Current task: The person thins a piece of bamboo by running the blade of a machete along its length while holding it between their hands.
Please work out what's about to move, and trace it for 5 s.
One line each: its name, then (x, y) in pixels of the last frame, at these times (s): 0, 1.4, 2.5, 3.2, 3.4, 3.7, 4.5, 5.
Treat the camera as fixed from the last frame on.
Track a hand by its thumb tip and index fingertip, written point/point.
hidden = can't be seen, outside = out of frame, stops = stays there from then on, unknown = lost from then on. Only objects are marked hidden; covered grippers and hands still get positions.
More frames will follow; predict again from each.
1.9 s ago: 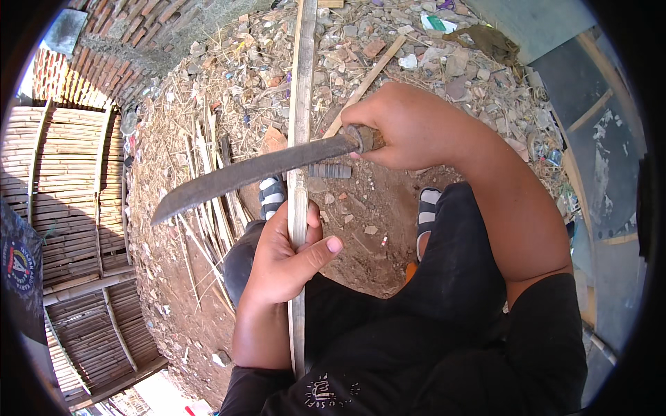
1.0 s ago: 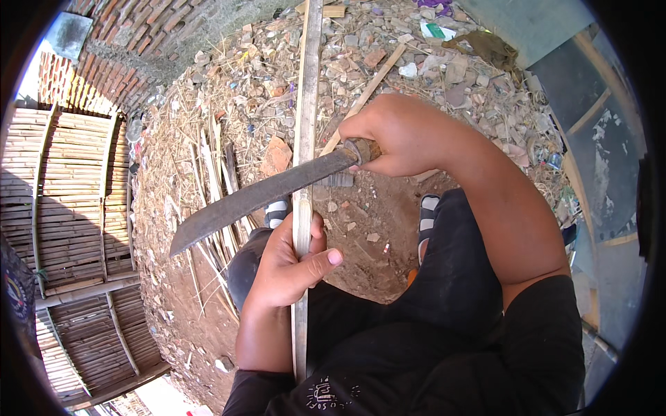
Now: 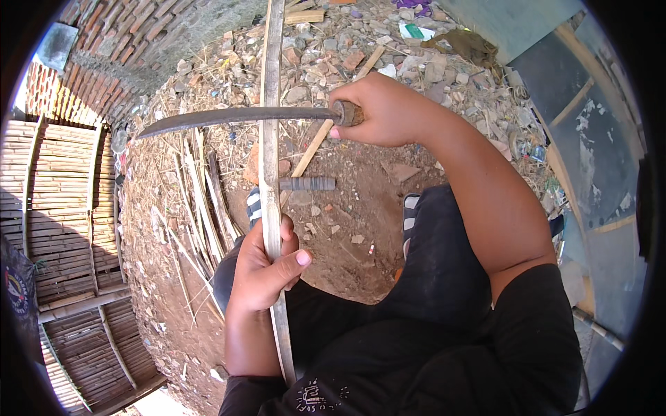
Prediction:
machete with wooden handle: (250, 113) (285, 100) (275, 162) (316, 41) (278, 121) (301, 47) (307, 36) (293, 41)
long bamboo strip: (270, 187) (287, 185) (285, 188) (291, 187) (287, 188) (292, 190) (297, 188) (300, 184)
left hand: (313, 255)/(289, 234) (333, 252)/(309, 240) (331, 258)/(306, 244) (337, 258)/(312, 242) (333, 260)/(307, 242) (337, 261)/(311, 241) (322, 286)/(312, 255) (321, 287)/(313, 257)
right hand: (334, 134)/(340, 115) (354, 120)/(361, 105) (339, 142)/(351, 120) (361, 91)/(372, 83) (344, 131)/(354, 112) (349, 107)/(362, 98) stops

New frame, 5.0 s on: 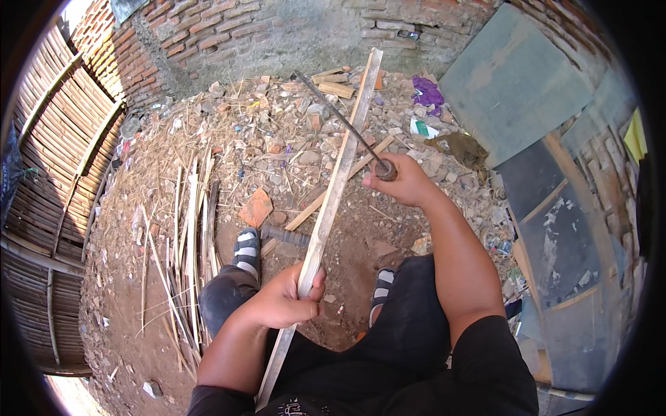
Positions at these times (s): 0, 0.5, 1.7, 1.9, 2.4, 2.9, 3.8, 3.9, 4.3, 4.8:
machete with wooden handle: (341, 119) (311, 151) (310, 190) (329, 154) (338, 141) (348, 136) (343, 141) (340, 143) (342, 138) (339, 144)
long bamboo strip: (322, 229) (319, 227) (313, 237) (315, 238) (317, 239) stops
left hand: (316, 313)/(317, 286) (317, 312)/(316, 287) (323, 287)/(308, 274) (323, 286)/(308, 273) (327, 287)/(310, 276) (326, 287)/(310, 276) (332, 290)/(309, 277) stops
right hand: (365, 181)/(375, 175) (357, 198)/(367, 189) (373, 209)/(374, 191) (374, 189)/(382, 178) (380, 181)/(388, 170) (380, 184)/(386, 172) (375, 187)/(381, 174) (374, 193)/(379, 179) (378, 187)/(382, 171) (380, 186)/(387, 172)

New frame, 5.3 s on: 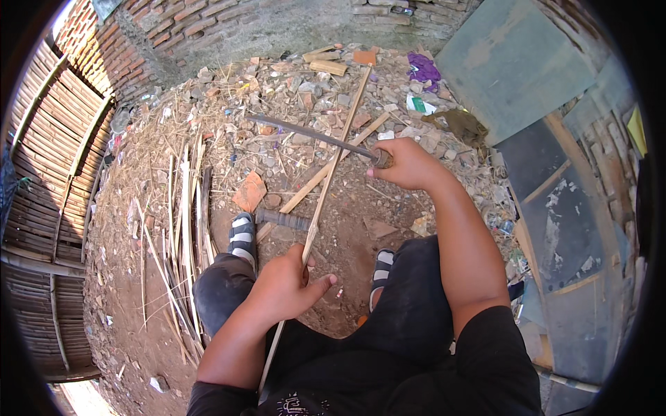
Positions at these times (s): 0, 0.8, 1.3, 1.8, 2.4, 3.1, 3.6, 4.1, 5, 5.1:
machete with wooden handle: (317, 136) (336, 119) (322, 130) (321, 140) (308, 176) (331, 120) (321, 132) (312, 142) (337, 110) (302, 150)
right hand: (370, 178)/(374, 161) (375, 164)/(382, 149) (370, 173)/(376, 159) (375, 176)/(379, 160) (372, 190)/(372, 172) (374, 164)/(379, 147) (370, 175)/(377, 160) (369, 184)/(367, 163) (377, 161)/(384, 144) (359, 185)/(361, 164)

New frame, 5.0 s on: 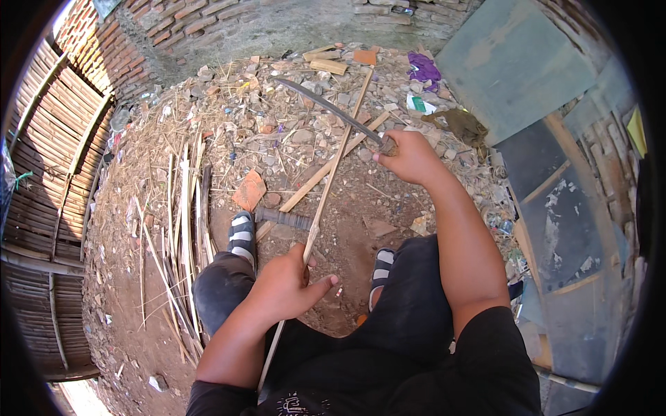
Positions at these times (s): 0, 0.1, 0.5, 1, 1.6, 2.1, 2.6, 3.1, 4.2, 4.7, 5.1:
machete with wooden handle: (335, 109) (300, 149) (349, 102) (327, 117) (299, 193) (323, 134) (344, 126) (358, 125) (346, 122) (277, 173) (311, 110)
left hand: (334, 279)/(309, 265) (333, 280)/(308, 266) (335, 281)/(309, 266) (334, 280)/(308, 267) (329, 277)/(299, 267) (330, 278)/(300, 266) (331, 278)/(302, 266) (335, 279)/(307, 266) (337, 284)/(312, 267) (336, 287)/(311, 269) (333, 298)/(314, 273)
right hand: (376, 160)/(382, 143) (357, 184)/(359, 164) (381, 153)/(388, 138) (371, 163)/(378, 150) (366, 198)/(362, 176) (368, 181)/(369, 164) (371, 176)/(372, 154) (371, 172)/(376, 156) (362, 172)/(369, 159) (345, 207)/(345, 184) (355, 173)/(363, 163)

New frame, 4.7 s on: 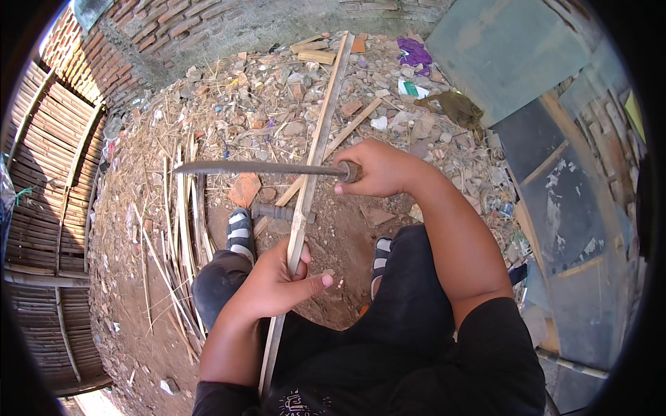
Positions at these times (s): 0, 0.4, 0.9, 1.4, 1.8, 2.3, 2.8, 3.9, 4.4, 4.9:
machete with wooden handle: (268, 167) (299, 102) (265, 156) (258, 174) (266, 147) (250, 174) (257, 168) (299, 101) (273, 181) (272, 207)
left hand: (333, 281)/(307, 263) (330, 293)/(309, 268) (329, 294)/(309, 268) (320, 287)/(301, 267) (324, 290)/(305, 266) (317, 282)/(304, 255) (316, 276)/(299, 250) (321, 277)/(305, 261) (317, 264)/(297, 256) (316, 263)/(294, 253)
right hand: (340, 197)/(339, 175) (348, 163)/(356, 152) (341, 180)/(346, 162) (336, 184)/(343, 170) (342, 178)/(346, 168) (329, 193)/(334, 182) (334, 185)/(337, 169) (350, 156)/(356, 146) (349, 192)/(343, 173) (345, 205)/(342, 183)

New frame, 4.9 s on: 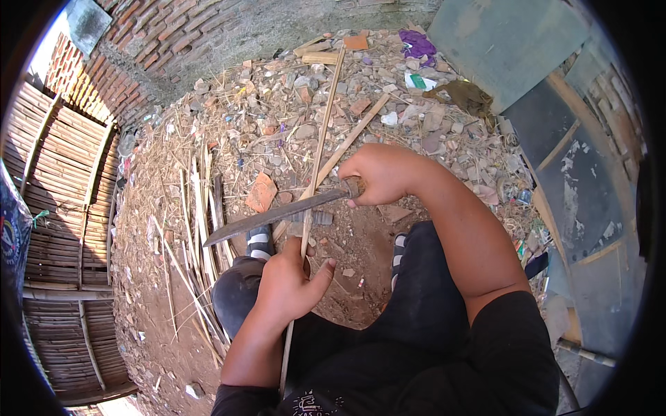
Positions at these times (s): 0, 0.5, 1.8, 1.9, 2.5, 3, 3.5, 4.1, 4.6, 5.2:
machete with wooden handle: (284, 211) (294, 197) (291, 182) (293, 187) (328, 109) (324, 110) (301, 152) (300, 166) (319, 129) (311, 143)
left hand: (329, 264)/(307, 255) (337, 265)/(315, 258) (338, 268)/(315, 257) (339, 269)/(315, 259) (339, 269)/(318, 258) (337, 268)/(315, 258) (337, 269)/(314, 261) (338, 272)/(319, 262) stops
right hand: (355, 205)/(352, 183) (362, 200)/(358, 177) (362, 195)/(359, 171) (364, 194)/(360, 170) (375, 154)/(382, 136) (370, 154)/(375, 138) (364, 174)/(365, 156) (371, 180)/(368, 160) (375, 160)/(378, 145) (372, 173)/(371, 153)

